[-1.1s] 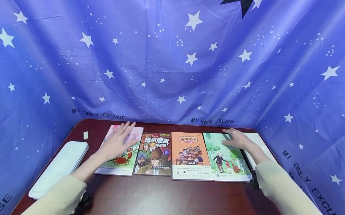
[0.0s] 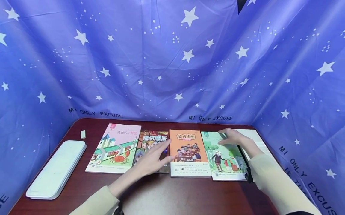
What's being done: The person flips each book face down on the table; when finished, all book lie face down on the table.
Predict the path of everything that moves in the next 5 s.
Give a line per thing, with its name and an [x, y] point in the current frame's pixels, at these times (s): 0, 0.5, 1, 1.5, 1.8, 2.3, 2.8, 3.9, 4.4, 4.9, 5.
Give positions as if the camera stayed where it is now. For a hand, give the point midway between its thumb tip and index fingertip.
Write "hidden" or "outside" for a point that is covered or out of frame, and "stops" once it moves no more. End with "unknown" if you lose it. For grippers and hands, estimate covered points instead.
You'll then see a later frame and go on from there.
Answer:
green illustrated book: [224, 155] [225, 157] [226, 160] [227, 161] [227, 162] [227, 161] [227, 161] [228, 162] [229, 162] [229, 158] [229, 158]
left hand: [175, 148] [195, 165] [213, 182] [214, 181] [214, 181] [213, 179] [213, 178] [219, 180] [219, 180] [217, 176] [215, 173]
right hand: [221, 138] [222, 140] [223, 142] [224, 144] [224, 144] [224, 144] [224, 145] [224, 144] [225, 143] [229, 138] [228, 137]

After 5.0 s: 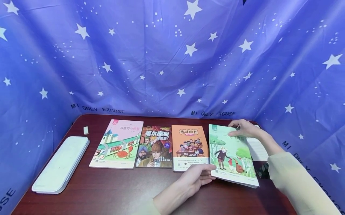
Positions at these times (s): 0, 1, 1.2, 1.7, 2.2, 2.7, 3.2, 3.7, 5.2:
green illustrated book: [232, 153] [204, 145] [197, 143] [184, 139] [179, 137] [177, 135] [178, 132] [178, 130] [179, 128]
left hand: [218, 169] [178, 146] [169, 141] [152, 132] [149, 131] [147, 129] [146, 127] [146, 126] [145, 122]
right hand: [231, 133] [223, 127] [219, 128] [211, 130] [207, 134] [210, 132] [209, 131] [211, 130] [217, 125]

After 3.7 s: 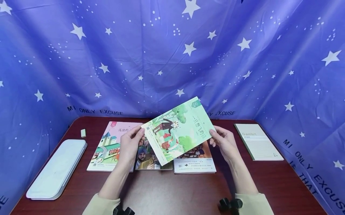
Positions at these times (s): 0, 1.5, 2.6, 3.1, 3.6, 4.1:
green illustrated book: [178, 130] [179, 128] [186, 130] [184, 131] [181, 131] [186, 134]
left hand: [145, 127] [144, 123] [149, 126] [152, 130] [153, 125] [159, 127]
right hand: [211, 129] [217, 124] [219, 124] [211, 126] [210, 133] [213, 133]

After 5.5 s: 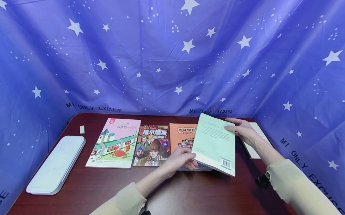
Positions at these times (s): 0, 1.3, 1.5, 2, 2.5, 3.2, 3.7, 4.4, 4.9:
green illustrated book: [215, 143] [225, 146] [225, 146] [226, 147] stops
left hand: [199, 158] [217, 163] [217, 163] [218, 168] [217, 170] [202, 162] [187, 159] [172, 163] [172, 166]
right hand: [228, 123] [227, 129] [227, 129] [227, 131] [226, 130] [206, 122] [192, 128] [193, 130] [193, 131]

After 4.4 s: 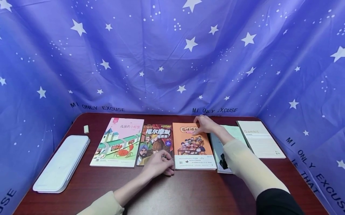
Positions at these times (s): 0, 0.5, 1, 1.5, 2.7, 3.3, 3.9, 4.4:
orange illustrated book: [192, 146] [192, 146] [193, 149] [193, 150] [183, 145] [177, 139] [178, 136] [175, 134]
left hand: [176, 163] [175, 165] [174, 167] [178, 168] [160, 149] [149, 131] [149, 127] [148, 127]
right hand: [196, 129] [196, 130] [197, 133] [197, 134] [204, 124] [208, 127] stops

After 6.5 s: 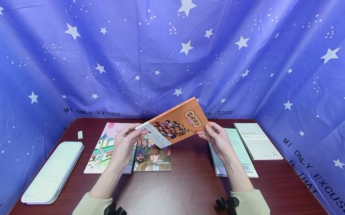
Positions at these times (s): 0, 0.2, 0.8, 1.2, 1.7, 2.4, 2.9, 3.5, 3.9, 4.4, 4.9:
orange illustrated book: [174, 124] [173, 123] [175, 127] [175, 130] [176, 131] [178, 130] [176, 130] [175, 134] [176, 136] [177, 137] [177, 140]
left hand: [143, 127] [142, 126] [142, 125] [144, 126] [143, 126] [145, 128] [146, 129] [150, 134] [152, 135] [151, 133] [151, 132]
right hand: [207, 125] [208, 124] [212, 123] [211, 125] [209, 123] [212, 122] [209, 120] [201, 128] [202, 127] [202, 125] [200, 129]

